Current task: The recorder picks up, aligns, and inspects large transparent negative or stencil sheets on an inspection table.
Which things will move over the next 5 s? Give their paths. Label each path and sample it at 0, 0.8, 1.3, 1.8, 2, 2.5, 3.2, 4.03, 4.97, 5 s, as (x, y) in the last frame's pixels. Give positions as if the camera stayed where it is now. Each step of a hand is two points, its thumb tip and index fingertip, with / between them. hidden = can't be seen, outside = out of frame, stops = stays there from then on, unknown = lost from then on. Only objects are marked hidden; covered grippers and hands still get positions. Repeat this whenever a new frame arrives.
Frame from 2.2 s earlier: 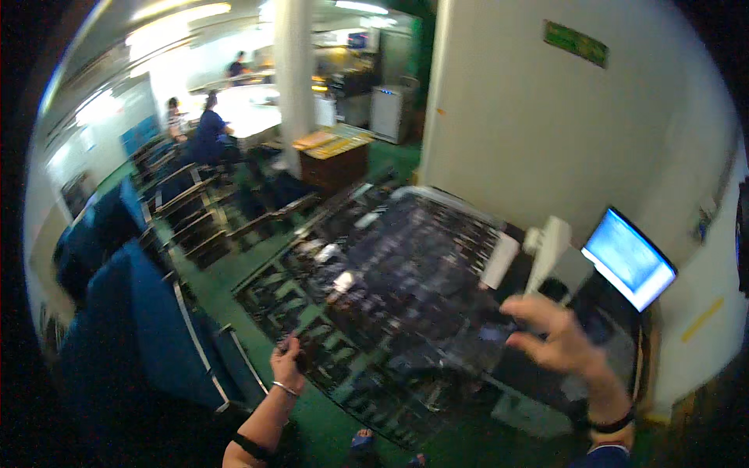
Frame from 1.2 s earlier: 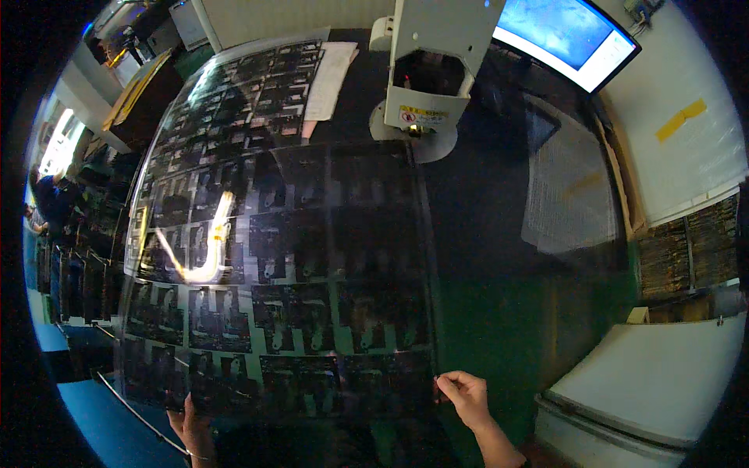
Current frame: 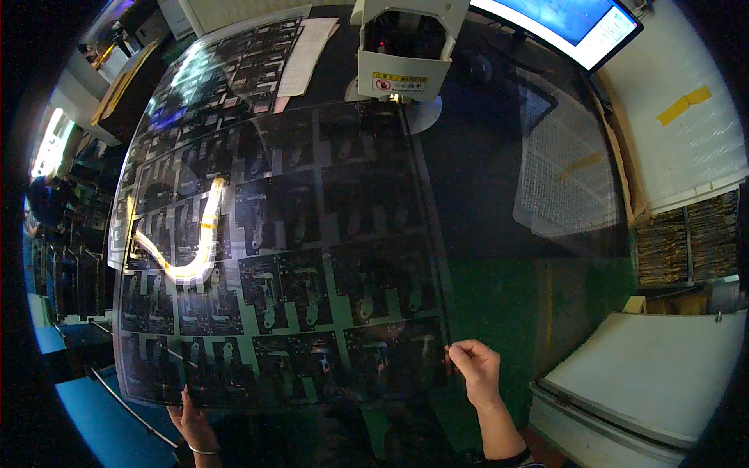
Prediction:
large transparent film sheet with black circuit patterns: (284, 248) (285, 247) (285, 246) (296, 256) (302, 255) (300, 251) (304, 250) (308, 247) (305, 264) (306, 264)
left hand: (184, 393)/(172, 381) (185, 394)/(175, 382) (186, 393)/(175, 381) (197, 402)/(185, 387) (201, 402)/(191, 389) (200, 400)/(190, 388) (201, 400)/(191, 388) (206, 398)/(195, 388) (209, 412)/(198, 396) (211, 416)/(200, 400)
right hand: (454, 351)/(449, 350) (456, 347)/(452, 345) (457, 348)/(453, 344) (473, 356)/(471, 355) (479, 351)/(477, 350) (478, 346)/(476, 345) (483, 343)/(481, 342) (487, 337)/(485, 336) (500, 350)/(499, 349) (500, 351)/(499, 351)

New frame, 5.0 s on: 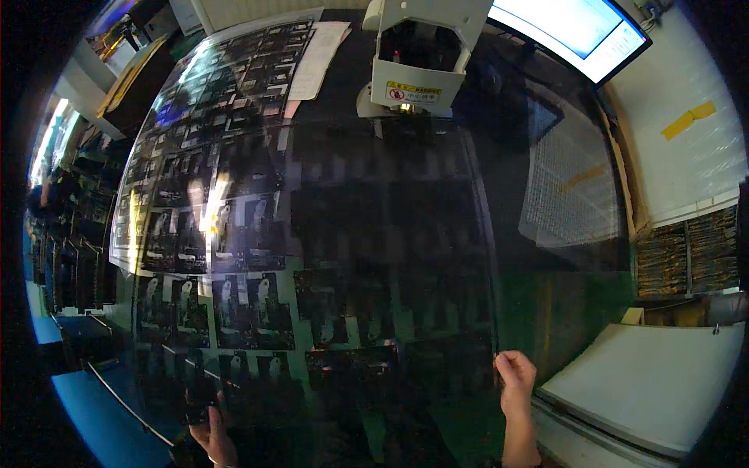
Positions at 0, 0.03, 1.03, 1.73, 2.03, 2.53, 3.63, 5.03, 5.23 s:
large transparent film sheet with black circuit patterns: (310, 267) (311, 267) (303, 238) (304, 234) (305, 234) (304, 234) (356, 247) (377, 238) (377, 238)
left hand: (209, 410)/(198, 395) (211, 414)/(201, 399) (193, 381)/(180, 364) (196, 375)/(179, 358) (196, 375)/(179, 356) (196, 374)/(178, 356) (234, 387)/(218, 370) (271, 392)/(248, 371) (270, 390)/(248, 371)
right hand: (499, 357)/(498, 356) (500, 358)/(498, 358) (499, 354)/(498, 354) (500, 352)/(499, 351) (502, 350)/(501, 351) (501, 351)/(500, 350) (525, 365)/(531, 359) (554, 338)/(557, 330) (555, 338)/(559, 329)

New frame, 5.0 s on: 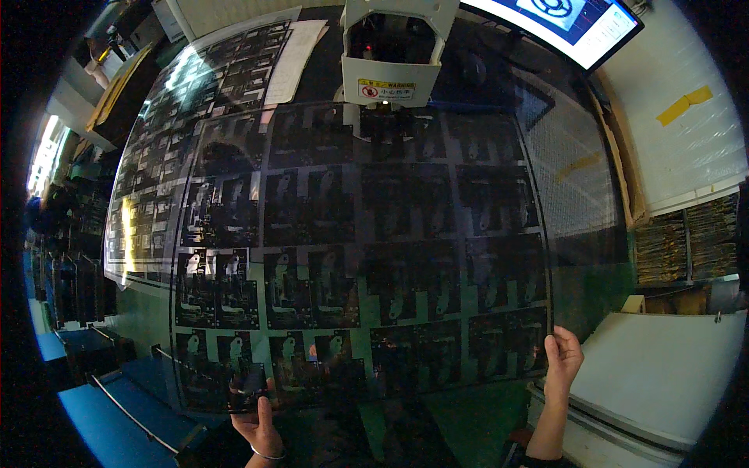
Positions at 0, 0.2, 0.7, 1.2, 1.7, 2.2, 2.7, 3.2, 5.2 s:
large transparent film sheet with black circuit patterns: (360, 243) (361, 243) (363, 243) (402, 257) (428, 251) (439, 245) (444, 240) (447, 237) (477, 258)
left hand: (263, 400)/(241, 381) (263, 399)/(241, 381) (263, 399)/(243, 381) (241, 410)/(227, 395) (268, 408)/(253, 393) (286, 415)/(278, 402) (293, 416)/(285, 401) (299, 415)/(290, 402) (313, 426)/(303, 407)
right hand: (550, 338)/(553, 329) (552, 337)/(555, 328) (533, 370)/(536, 349) (546, 371)/(558, 355) (569, 360)/(579, 344) (580, 352)/(590, 336) (587, 342)/(592, 332) (592, 335)/(600, 321) (602, 362)/(609, 352)

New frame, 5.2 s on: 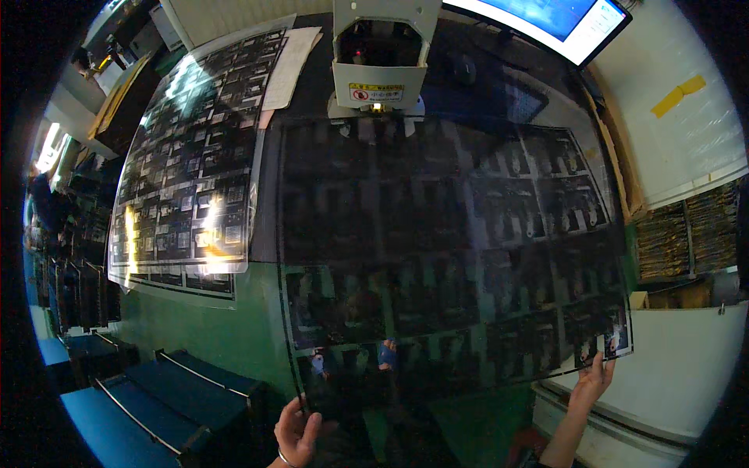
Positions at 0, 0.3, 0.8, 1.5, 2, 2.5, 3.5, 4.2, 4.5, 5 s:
large transparent film sheet with black circuit patterns: (472, 252) (476, 246) (477, 234) (477, 230) (478, 230) (490, 244) (512, 243) stops
left hand: (312, 420)/(303, 401) (321, 414)/(310, 392) (314, 400)/(301, 375) (315, 396)/(300, 370) (314, 395)/(298, 371) (321, 403)/(313, 387) (337, 391)/(336, 378) (338, 389)/(336, 374) (337, 389)/(334, 369) (340, 388)/(338, 378)
right hand: (601, 355)/(609, 344) (603, 351)/(610, 340) (604, 345)/(613, 334) (605, 342)/(614, 330) (607, 340)/(611, 332) (611, 351)/(618, 343) (620, 361)/(625, 358) (622, 358)/(632, 349) (624, 357)/(632, 352) (626, 360)/(631, 358)

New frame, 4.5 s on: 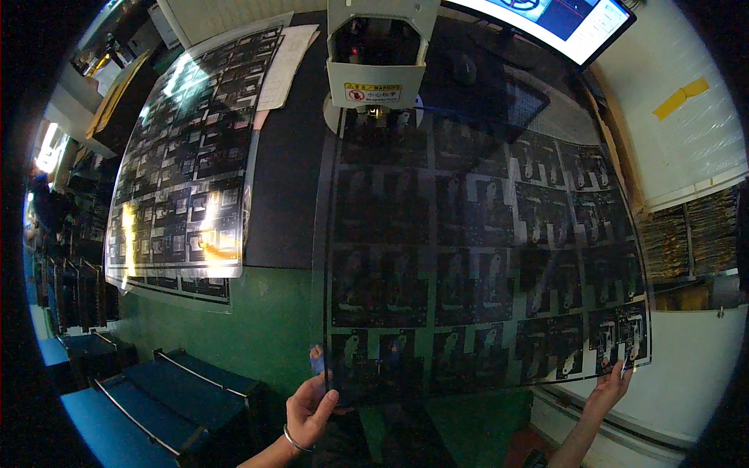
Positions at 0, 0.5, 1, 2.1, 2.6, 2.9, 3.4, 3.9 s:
large transparent film sheet with black circuit patterns: (513, 248) (512, 248) (519, 257) (522, 255) (523, 254) (523, 253) (524, 251) (532, 284)
left hand: (334, 396)/(330, 375) (336, 394)/(334, 384) (350, 395)/(349, 386) (348, 390)/(349, 380) (349, 391)/(349, 380) (349, 390)/(349, 380) (343, 388)/(349, 381) (348, 312)/(349, 301)
right hand: (621, 362)/(629, 356) (623, 365)/(628, 362) (622, 368)/(629, 362) (625, 368)/(630, 366) (626, 367)/(630, 364) (625, 368)/(629, 362) (628, 367)/(631, 359) (632, 387)/(638, 380)

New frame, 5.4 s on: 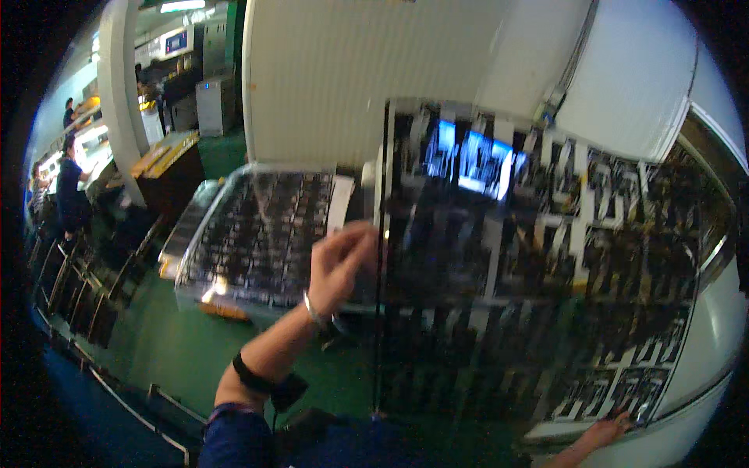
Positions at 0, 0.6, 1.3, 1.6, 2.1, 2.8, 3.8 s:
large transparent film sheet with black circuit patterns: (544, 275) (547, 285) (607, 286) (610, 288) (633, 348) (636, 349) (604, 256)
left hand: (370, 243)/(374, 231) (369, 211)/(370, 201) (362, 218)/(364, 209) (374, 223)/(377, 212) (549, 288)/(550, 283) (605, 305)/(606, 301) (560, 256)/(557, 255)
right hand: (626, 415)/(627, 417) (653, 413)/(660, 403) (676, 388)/(687, 371) (675, 392)/(683, 378) (657, 454)/(662, 450) (656, 416)/(656, 419) (641, 253)/(642, 252)

